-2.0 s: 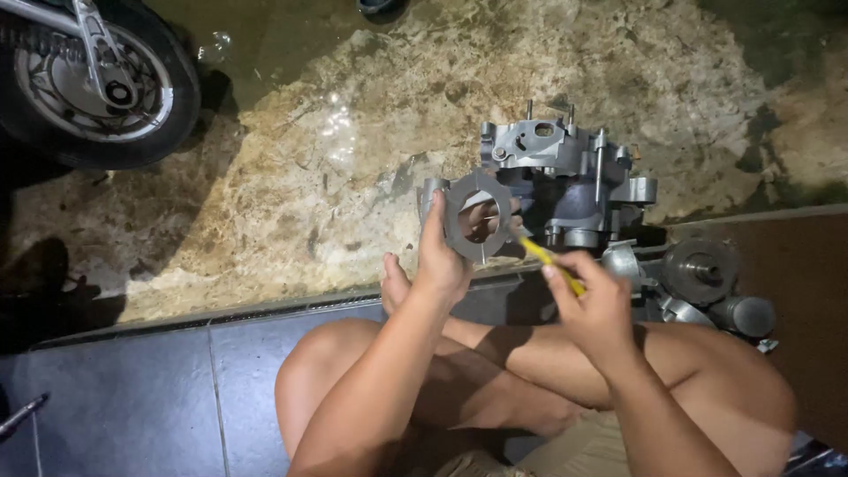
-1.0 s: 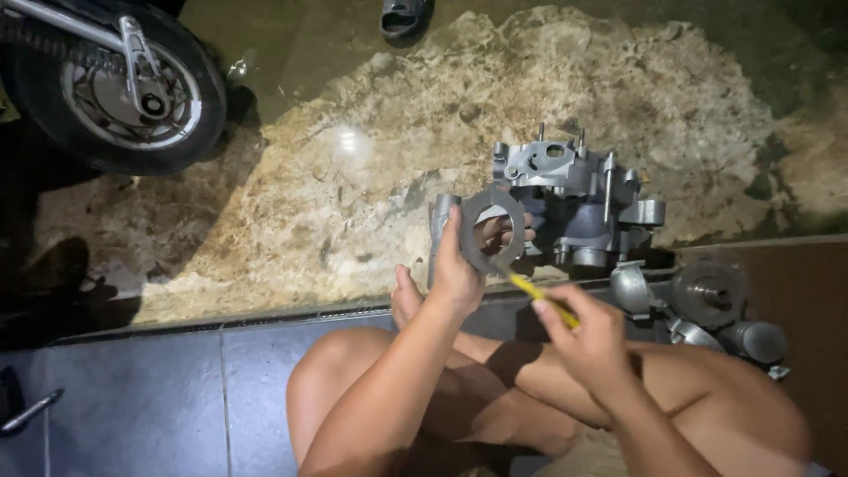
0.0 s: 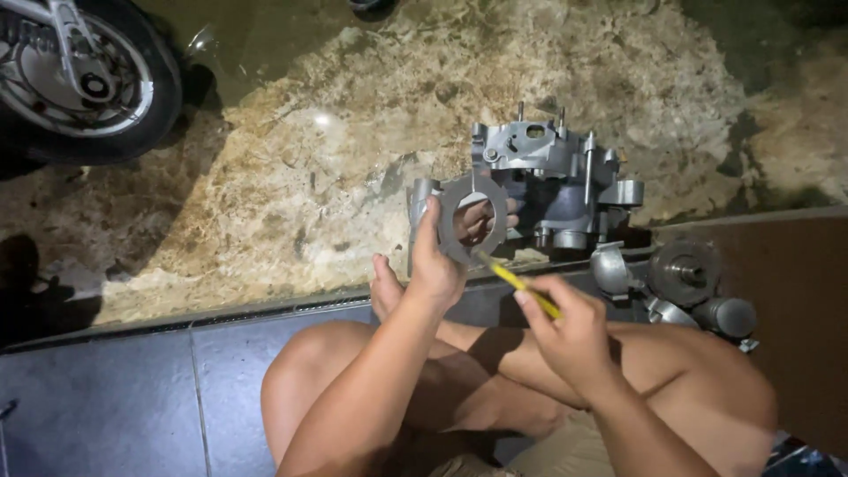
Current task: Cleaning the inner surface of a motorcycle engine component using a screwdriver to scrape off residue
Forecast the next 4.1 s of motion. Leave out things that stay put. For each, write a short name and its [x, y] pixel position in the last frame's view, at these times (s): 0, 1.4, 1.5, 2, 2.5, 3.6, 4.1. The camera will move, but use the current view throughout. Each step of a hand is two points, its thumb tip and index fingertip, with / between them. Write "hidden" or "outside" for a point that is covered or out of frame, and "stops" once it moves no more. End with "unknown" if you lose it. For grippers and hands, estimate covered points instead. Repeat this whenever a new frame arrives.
yellow-handled cleaning tool: [519, 285] [520, 280] [542, 260] [537, 262] [533, 270] [547, 263] [541, 270]
left hand: [428, 193]/[499, 194] [428, 195]/[502, 194] [425, 198]/[495, 198] [428, 194]/[497, 190] [427, 191]/[486, 192] stops
right hand: [521, 297]/[523, 290] [524, 294]/[528, 287] [548, 273]/[549, 268] [543, 275]/[544, 269] [536, 283]/[541, 279] [551, 274]/[551, 269] [546, 283]/[549, 280]

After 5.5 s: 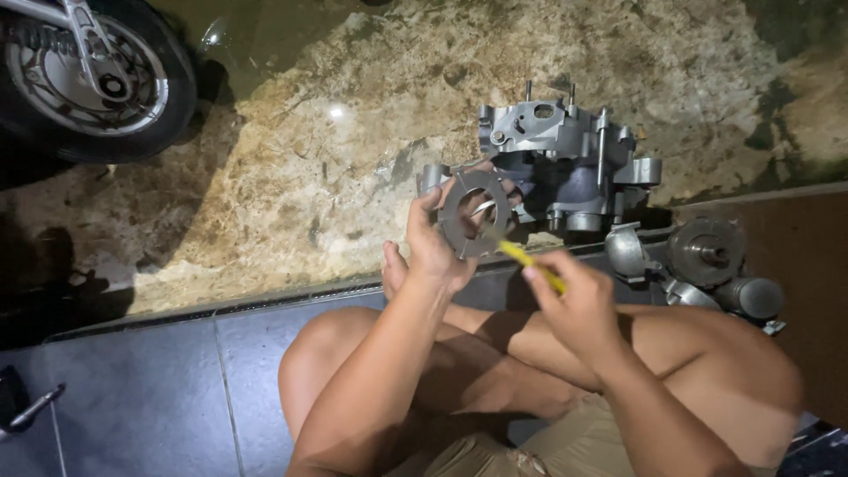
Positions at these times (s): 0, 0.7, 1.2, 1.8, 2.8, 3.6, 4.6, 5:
yellow-handled cleaning tool: [525, 260] [527, 259] [540, 243] [534, 254] [538, 247] [531, 254] [540, 241] [543, 236]
left hand: [435, 191]/[476, 161] [446, 188]/[484, 154] [441, 188]/[479, 157] [443, 184]/[479, 158] [440, 180]/[481, 161] [441, 180]/[481, 159] [439, 170]/[469, 156] [442, 178]/[465, 166]
right hand: [530, 274]/[531, 266] [532, 272]/[533, 266] [544, 258]/[543, 251] [537, 267]/[542, 262] [541, 258]/[545, 253] [536, 268]/[540, 264] [544, 255]/[546, 253] [549, 250]/[550, 246]

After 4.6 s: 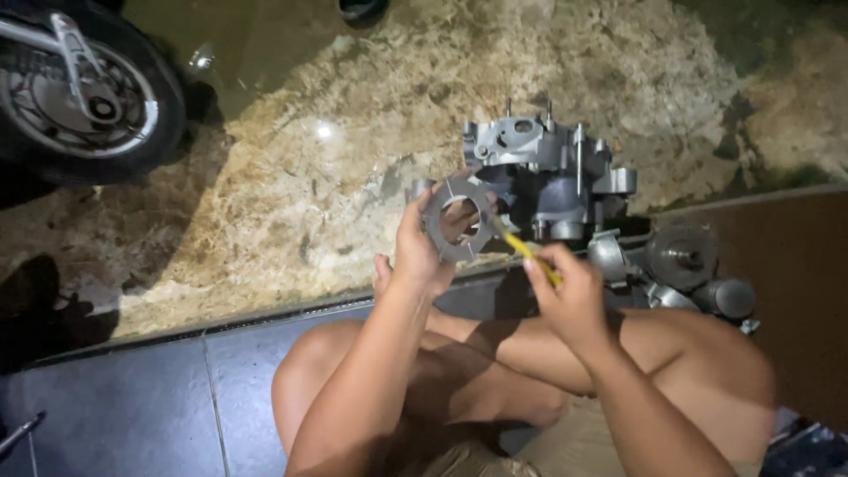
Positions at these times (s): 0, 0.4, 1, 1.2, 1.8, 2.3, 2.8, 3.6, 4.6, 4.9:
yellow-handled cleaning tool: [525, 250] [528, 246] [516, 261] [499, 281] [501, 280] [503, 275] [521, 255] [524, 257] [504, 276] [504, 276]
left hand: [426, 185]/[454, 171] [429, 192]/[451, 180] [423, 197]/[449, 175] [422, 204]/[442, 168] [432, 211]/[459, 166] [428, 213]/[460, 171] [425, 209]/[458, 170] [432, 212]/[467, 173] [423, 185]/[460, 168] [431, 196]/[457, 181]
right hand: [530, 264]/[531, 262] [534, 259]/[535, 255] [520, 273]/[525, 269] [503, 292]/[504, 290] [504, 292]/[505, 286] [507, 288]/[509, 281] [525, 269]/[526, 263] [526, 267]/[529, 262] [508, 290]/[510, 281] [509, 287]/[509, 278]

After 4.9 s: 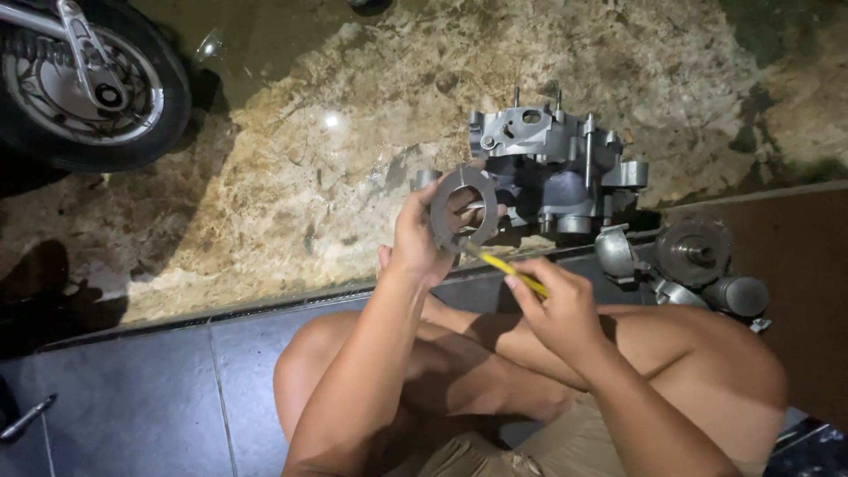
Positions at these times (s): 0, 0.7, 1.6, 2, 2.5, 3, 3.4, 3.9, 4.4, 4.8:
yellow-handled cleaning tool: [506, 269] [523, 250] [543, 246] [541, 239] [531, 251] [504, 272] [527, 252] [511, 264] [523, 257] [517, 264]
left hand: [432, 187]/[459, 172] [425, 183]/[473, 183] [445, 197]/[459, 196] [461, 204]/[462, 206] [441, 197]/[506, 184] [416, 176]/[488, 167] [422, 189]/[474, 159] [420, 185]/[475, 159] [430, 176]/[476, 166] [420, 175]/[487, 177]
right hand: [511, 281]/[511, 271] [529, 265]/[531, 257] [549, 259]/[549, 250] [546, 254]/[545, 247] [533, 262]/[536, 257] [506, 282]/[507, 276] [532, 265]/[535, 260] [517, 278]/[518, 273] [527, 270]/[531, 263] [519, 274]/[522, 269]

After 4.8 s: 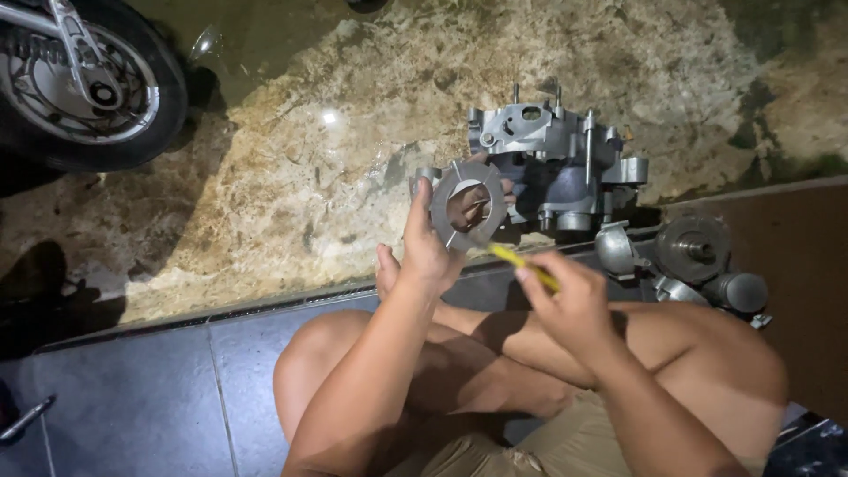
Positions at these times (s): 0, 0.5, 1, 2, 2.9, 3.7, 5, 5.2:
yellow-handled cleaning tool: [517, 261] [520, 258] [542, 240] [505, 270] [503, 269] [505, 265] [509, 269] [526, 251]
left hand: [419, 171]/[487, 173] [423, 173]/[482, 167] [414, 174]/[486, 172] [412, 175]/[482, 173] [420, 181]/[459, 156] [412, 181]/[456, 159] [424, 184]/[461, 164] [425, 184]/[462, 163]
right hand: [519, 272]/[522, 266] [521, 272]/[525, 265] [545, 252]/[545, 247] [504, 279]/[507, 274] [506, 280]/[507, 275] [508, 280]/[510, 273] [512, 281]/[513, 273] [525, 265]/[526, 259]

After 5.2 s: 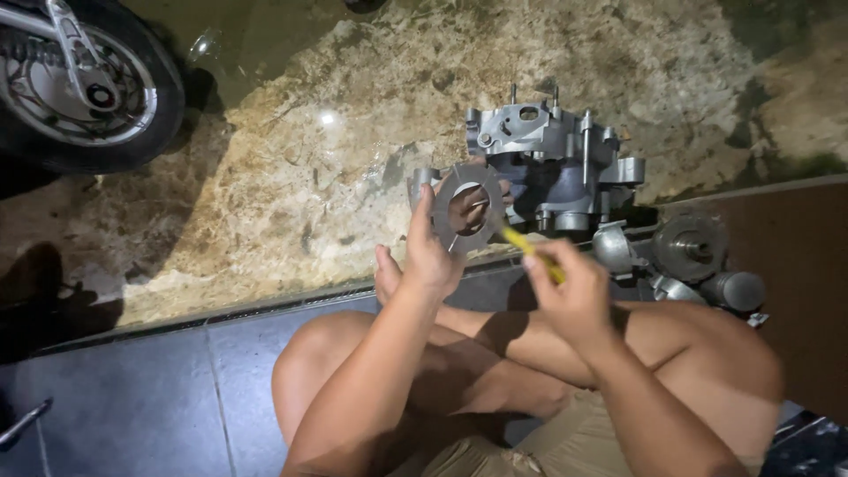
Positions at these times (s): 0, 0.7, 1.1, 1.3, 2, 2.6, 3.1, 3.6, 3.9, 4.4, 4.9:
gray metal clutch plate ring: [468, 208] [471, 207] [469, 207] [469, 205] [476, 201] [481, 205] stops
yellow-handled cleaning tool: [527, 249] [506, 268] [540, 236] [520, 253] [544, 235] [543, 242] [506, 265] [544, 240] [547, 239] [520, 256] [546, 237]
left hand: [425, 182]/[462, 161] [433, 187]/[463, 158] [431, 198]/[461, 163] [426, 204]/[453, 171] [434, 180]/[474, 159] [441, 185]/[492, 178] [446, 190]/[502, 193] [446, 194]/[485, 195] [451, 190]/[490, 183] [451, 188]/[508, 193] [450, 187]/[497, 184]
right hand: [526, 263]/[526, 257] [516, 273]/[519, 266] [547, 250]/[546, 243] [525, 268]/[529, 260] [544, 252]/[544, 245] [545, 252]/[543, 246] [515, 277]/[514, 270] [549, 250]/[547, 247] [550, 248]/[551, 247] [523, 266]/[522, 259] [552, 250]/[547, 247]

